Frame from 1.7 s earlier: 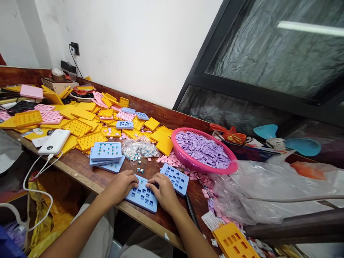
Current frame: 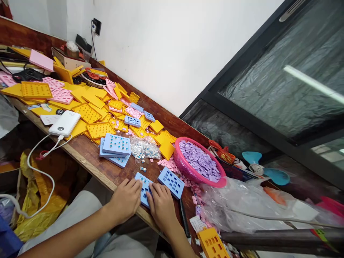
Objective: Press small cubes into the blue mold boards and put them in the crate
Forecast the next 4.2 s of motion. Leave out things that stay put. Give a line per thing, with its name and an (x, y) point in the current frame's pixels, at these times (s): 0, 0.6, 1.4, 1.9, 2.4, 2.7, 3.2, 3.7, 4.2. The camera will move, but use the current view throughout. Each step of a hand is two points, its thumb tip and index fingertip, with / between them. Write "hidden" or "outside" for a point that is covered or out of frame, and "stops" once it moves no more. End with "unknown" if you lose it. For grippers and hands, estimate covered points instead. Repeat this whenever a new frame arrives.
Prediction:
right hand: (149, 192)/(146, 186) (150, 167)/(147, 163) (155, 188)/(154, 185) (153, 191)/(150, 188) (155, 190)/(151, 187) (154, 189)/(152, 189) (151, 196)/(150, 189) (152, 194)/(149, 191) (150, 176)/(142, 173)

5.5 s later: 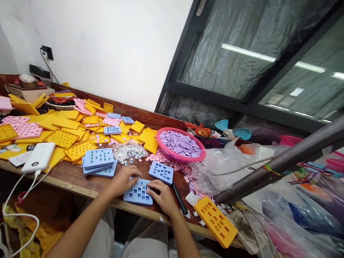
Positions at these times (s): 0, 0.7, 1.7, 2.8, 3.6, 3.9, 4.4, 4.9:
left hand: (138, 176)/(143, 176) (137, 191)/(136, 188) unknown
right hand: (148, 189)/(145, 186) (148, 186)/(145, 186) (142, 195)/(140, 192) (144, 176)/(143, 174) (140, 185)/(139, 183) (137, 187)/(136, 186) (137, 185)/(136, 185) (135, 195)/(134, 187)

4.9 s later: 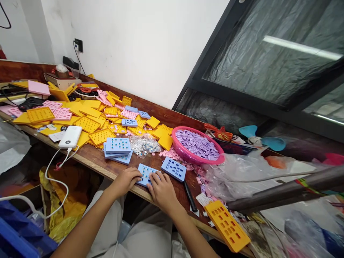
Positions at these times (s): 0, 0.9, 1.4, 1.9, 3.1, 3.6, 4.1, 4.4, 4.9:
left hand: (141, 178)/(144, 178) (144, 183)/(144, 182) (142, 169)/(144, 167) (146, 155)/(145, 155) (148, 176)/(150, 175) (152, 182)/(149, 179) (154, 184)/(150, 183) (151, 182)/(151, 182) (153, 182)/(153, 182)
right hand: (148, 183)/(148, 176) (145, 153)/(144, 154) (151, 162)/(149, 160) (156, 182)/(156, 183) (152, 179)/(153, 181) (156, 175)/(152, 175) (143, 152)/(144, 152) (154, 167)/(155, 165) (161, 184)/(161, 179)

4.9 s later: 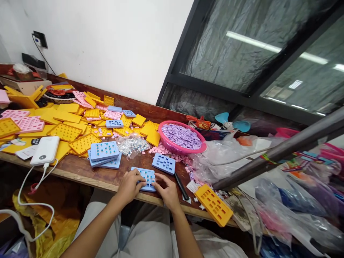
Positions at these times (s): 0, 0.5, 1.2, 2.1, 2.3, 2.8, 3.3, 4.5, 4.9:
blue mold board: (143, 180) (143, 180) (143, 180) (143, 180) (143, 180) (143, 180) (143, 180) (136, 165) (105, 152)
left hand: (145, 183)/(146, 182) (144, 182)/(144, 184) (144, 189)/(144, 188) (143, 188)/(144, 186) (140, 178)/(142, 176) (148, 193)/(148, 173) (147, 193)/(150, 176) (139, 176)/(135, 152) (111, 156)/(109, 139)
right hand: (153, 182)/(153, 177) (152, 184)/(150, 184) (150, 178)/(148, 182) (140, 163)/(139, 163) (147, 184)/(146, 185) (147, 184)/(145, 187) (148, 184)/(147, 186) (161, 187)/(158, 180) (157, 176)/(159, 167)

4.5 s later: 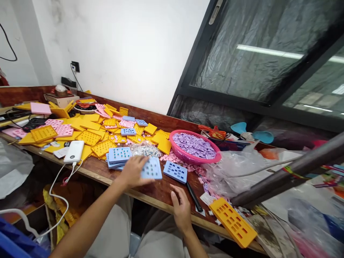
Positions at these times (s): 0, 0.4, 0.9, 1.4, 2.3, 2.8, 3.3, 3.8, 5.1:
blue mold board: (149, 168) (121, 155) (122, 152) stops
blue mold board: (176, 172) (176, 170) (156, 180) (153, 185) stops
clear plastic bag of small cubes: (145, 150) (145, 150) (145, 150) (150, 154) (153, 149) (153, 151) (151, 151) (148, 151) (145, 153)
left hand: (151, 179)/(148, 156) (126, 159)/(125, 144) (154, 159)/(156, 153) (159, 151)/(154, 151) (156, 140)/(153, 144) (156, 141)/(151, 144) (155, 141)/(155, 141) (156, 148)/(152, 140) (158, 156)/(159, 156)
right hand: (172, 192)/(170, 186) (169, 182)/(170, 173) (160, 184)/(157, 178) (162, 154)/(161, 153) (157, 156)/(161, 148) (160, 154)/(159, 155) (160, 154)/(159, 153) (159, 163)/(157, 161) (160, 168)/(159, 168)

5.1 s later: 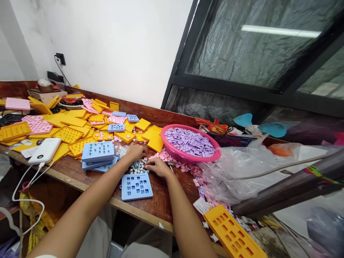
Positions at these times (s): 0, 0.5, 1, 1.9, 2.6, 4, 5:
left hand: (145, 154)/(147, 154) (133, 168)/(134, 168) (129, 179)/(132, 174) (128, 177)/(132, 174) (123, 181)/(128, 176) (125, 184)/(130, 182) (129, 182)/(136, 180)
right hand: (145, 168)/(145, 168) (144, 165)/(143, 164) (133, 177)/(131, 178) (133, 178)/(131, 178) (130, 186)/(130, 182) (138, 175)/(138, 173) (139, 179)/(136, 179)

